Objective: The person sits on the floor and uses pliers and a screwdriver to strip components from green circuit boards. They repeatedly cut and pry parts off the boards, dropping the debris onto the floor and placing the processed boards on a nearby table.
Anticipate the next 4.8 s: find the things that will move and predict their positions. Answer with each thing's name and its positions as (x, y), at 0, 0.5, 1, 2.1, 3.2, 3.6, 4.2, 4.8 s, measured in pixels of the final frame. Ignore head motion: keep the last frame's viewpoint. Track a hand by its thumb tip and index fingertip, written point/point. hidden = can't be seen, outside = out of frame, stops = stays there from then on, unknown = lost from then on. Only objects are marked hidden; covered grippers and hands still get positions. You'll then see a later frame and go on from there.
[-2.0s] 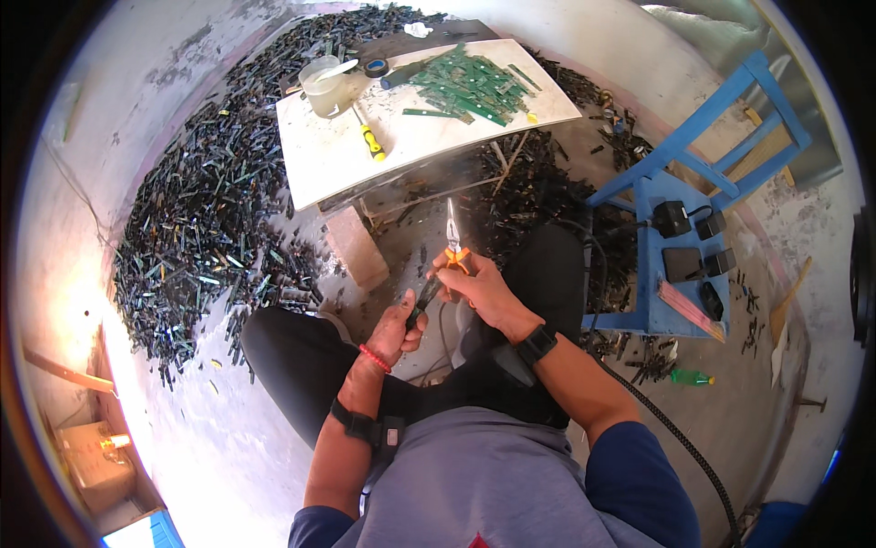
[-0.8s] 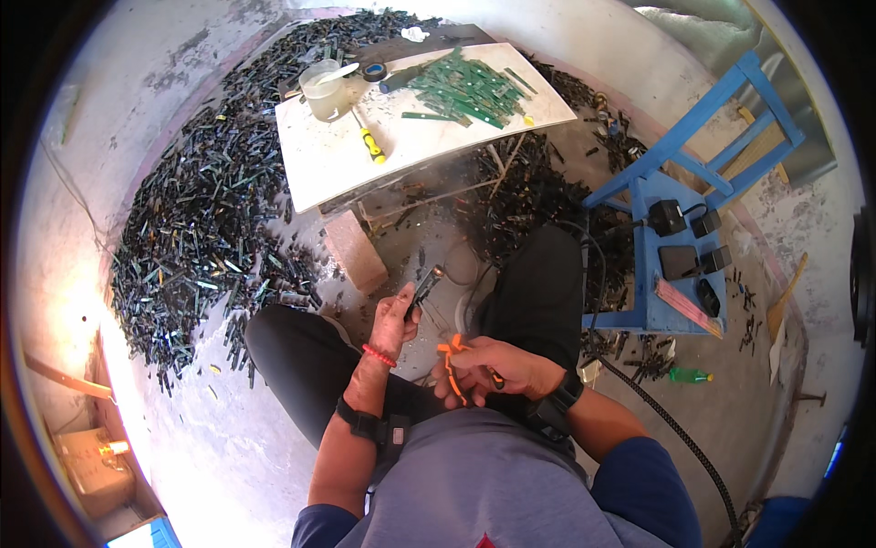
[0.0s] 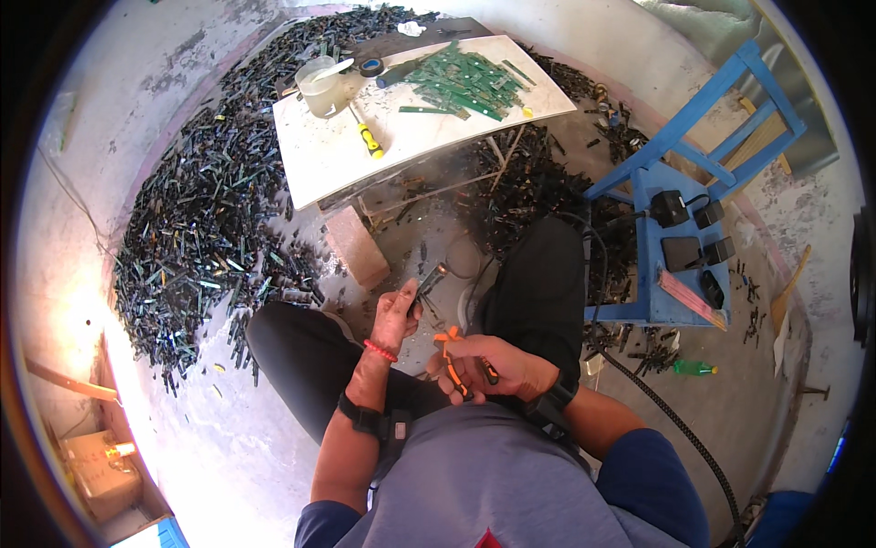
orange-handled long-nose pliers: (446, 334) (447, 336) (446, 329) (447, 320) (416, 323) (441, 313) (451, 314) (433, 316)
narrow dark circuit board strip: (428, 285) (430, 287) (427, 285) (421, 280) (393, 271) (412, 282) (412, 278) (414, 274)
right hand: (452, 345)/(434, 369) (454, 341)/(436, 360) (440, 347)/(445, 361) (449, 321)/(446, 343) (421, 329)/(412, 350) (436, 326)/(446, 344) (455, 319)/(450, 340) (436, 315)/(426, 347)

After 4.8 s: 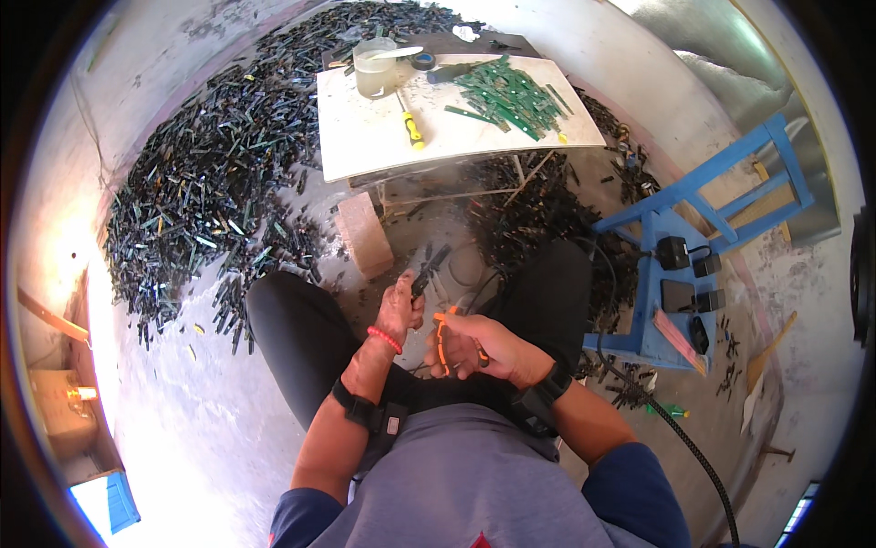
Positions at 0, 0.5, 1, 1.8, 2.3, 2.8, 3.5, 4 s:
orange-handled long-nose pliers: (446, 312) (443, 307) (443, 311) (463, 295) (452, 303) (444, 307) stops
left hand: (408, 269)/(413, 297) (406, 267)/(411, 293) (406, 266)/(415, 301) (405, 272)/(409, 307) (406, 265)/(408, 302) (411, 267)/(409, 300) (426, 274)/(417, 307) (428, 273)/(420, 308)
right hand: (450, 312)/(432, 342) (445, 307)/(427, 335) (447, 308)/(431, 331) (474, 314)/(484, 305) (454, 322)/(468, 315) (436, 320)/(436, 334) (448, 315)/(445, 340) (443, 317)/(436, 338)

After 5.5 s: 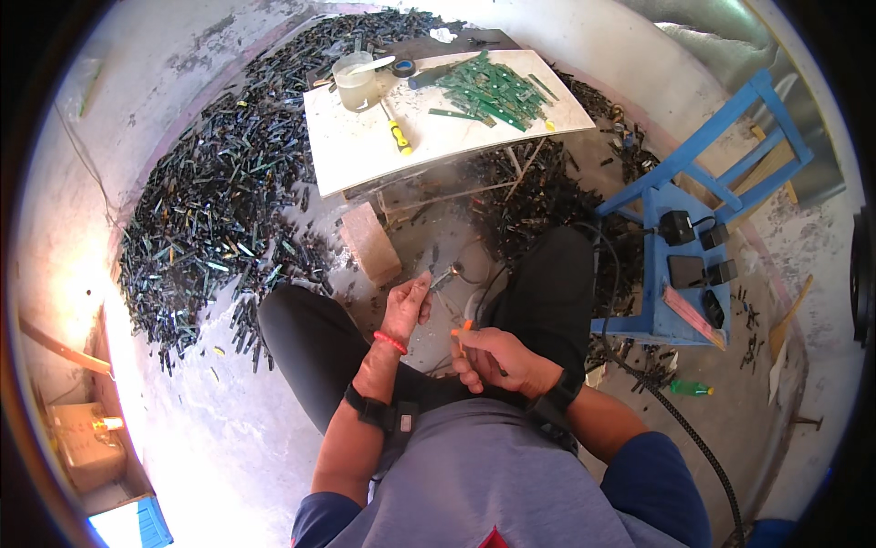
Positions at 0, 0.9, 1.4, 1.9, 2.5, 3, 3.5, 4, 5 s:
orange-handled long-nose pliers: (461, 327) (491, 263) (460, 254) (465, 264) (487, 271) (473, 328) (467, 326) (468, 324) (475, 306)
right hand: (464, 331)/(459, 355) (475, 280)/(478, 285) (454, 264)/(457, 257) (453, 281)/(454, 267) (473, 291)/(479, 288) (476, 349)/(489, 342) (472, 347)/(484, 338) (470, 344)/(487, 344) (491, 319)/(494, 310)

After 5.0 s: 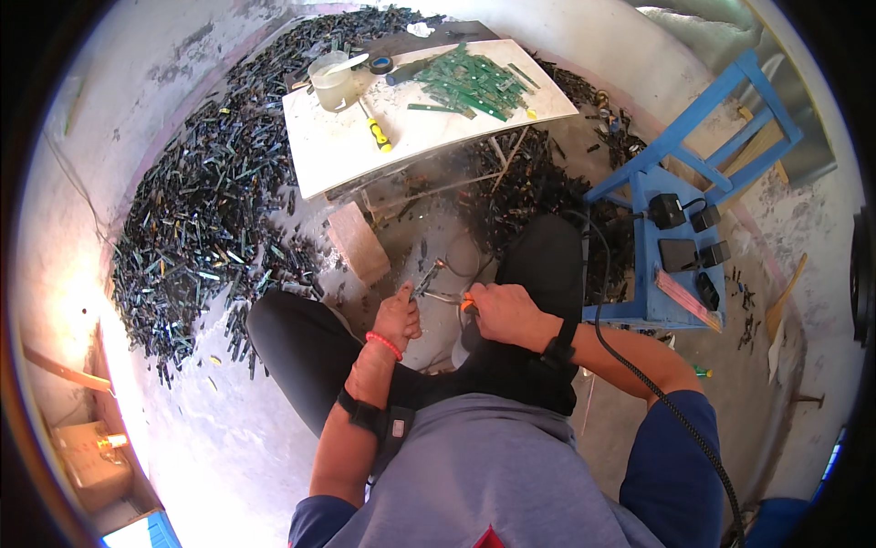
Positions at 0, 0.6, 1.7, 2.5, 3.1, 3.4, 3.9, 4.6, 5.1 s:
orange-handled long-nose pliers: (464, 300) (463, 311) (442, 323) (445, 285) (447, 317) (441, 338) (437, 318) (465, 289) (466, 231)
narrow dark circuit board strip: (427, 279) (428, 289) (411, 280) (404, 278) (409, 278) (408, 295) (417, 270) (410, 262) (431, 266)
left hand: (407, 280)/(409, 304) (408, 283)/(405, 314) (386, 268)/(416, 296) (391, 274)/(405, 302) (369, 269)/(395, 302) (387, 266)/(407, 295) (395, 267)/(398, 297) (395, 270)/(404, 303) (410, 277)/(422, 310)
right hand: (481, 313)/(483, 303) (468, 332)/(480, 337) (442, 340)/(446, 353) (468, 288)/(468, 283) (446, 334)/(454, 347) (442, 353)/(445, 367) (435, 329)/(438, 346) (459, 306)/(463, 315) (457, 239)/(451, 250)

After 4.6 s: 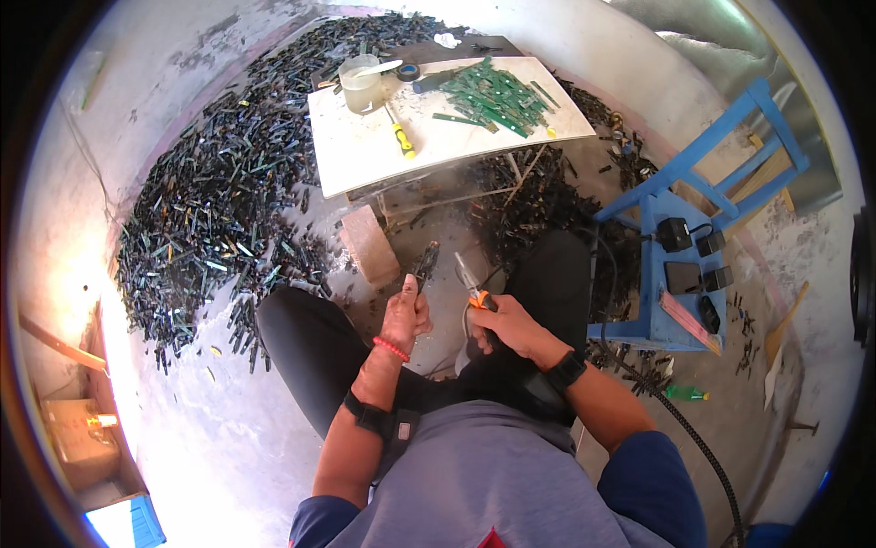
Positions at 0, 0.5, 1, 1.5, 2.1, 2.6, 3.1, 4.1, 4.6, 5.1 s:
orange-handled long-nose pliers: (478, 297) (483, 240) (477, 305) (489, 285) (490, 278) (491, 286) (497, 291) (491, 302) (464, 323) (448, 309)
narrow dark circuit board strip: (424, 267) (446, 272) (439, 265) (443, 270) (450, 273) (456, 284) (463, 292) (455, 296) (428, 287) (422, 267)
left hand: (410, 274)/(416, 307) (424, 282)/(433, 315) (422, 279)/(430, 310) (426, 283)/(429, 315) (432, 287)/(431, 316) (440, 294)/(434, 320) (445, 299)/(438, 328) (434, 291)/(430, 326) (394, 264)/(418, 298) (415, 272)/(423, 307)
right hand: (470, 313)/(474, 322) (475, 247)/(467, 258) (482, 324)/(494, 315) (510, 299)/(513, 289) (519, 280)/(518, 270) (517, 284)/(511, 265) (520, 287)/(517, 276) (513, 308)/(514, 297) (458, 345)/(465, 355) (441, 323)/(445, 332)

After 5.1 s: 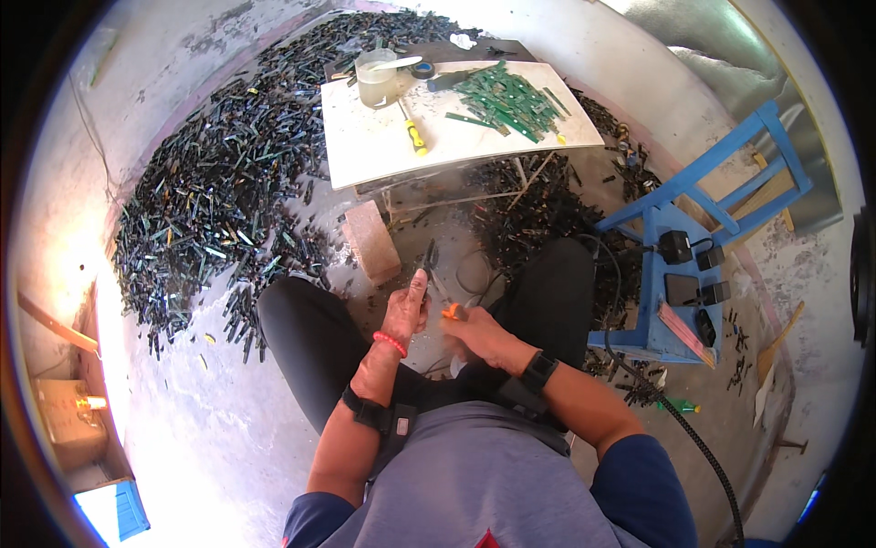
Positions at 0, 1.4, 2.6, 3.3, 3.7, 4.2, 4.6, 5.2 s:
orange-handled long-nose pliers: (450, 310) (458, 287) (460, 299) (479, 303) (478, 305) (484, 289) (474, 309) (458, 317)
narrow dark circuit board strip: (427, 266) (413, 285) (427, 272) (439, 281) (437, 282) (401, 282) (427, 273) (432, 276)
left hand: (420, 270)/(425, 306) (404, 273)/(411, 305) (418, 276)/(413, 309) (430, 283)/(427, 316) (429, 282)/(429, 315) (390, 269)/(394, 309) (412, 272)/(413, 311) (420, 275)/(422, 311)
right hand: (442, 323)/(446, 332) (475, 295)/(479, 290) (461, 320)/(481, 330) (487, 327)/(498, 336) (487, 325)/(493, 329) (500, 303)/(501, 291) (480, 334)/(485, 341) (460, 339)/(456, 353)

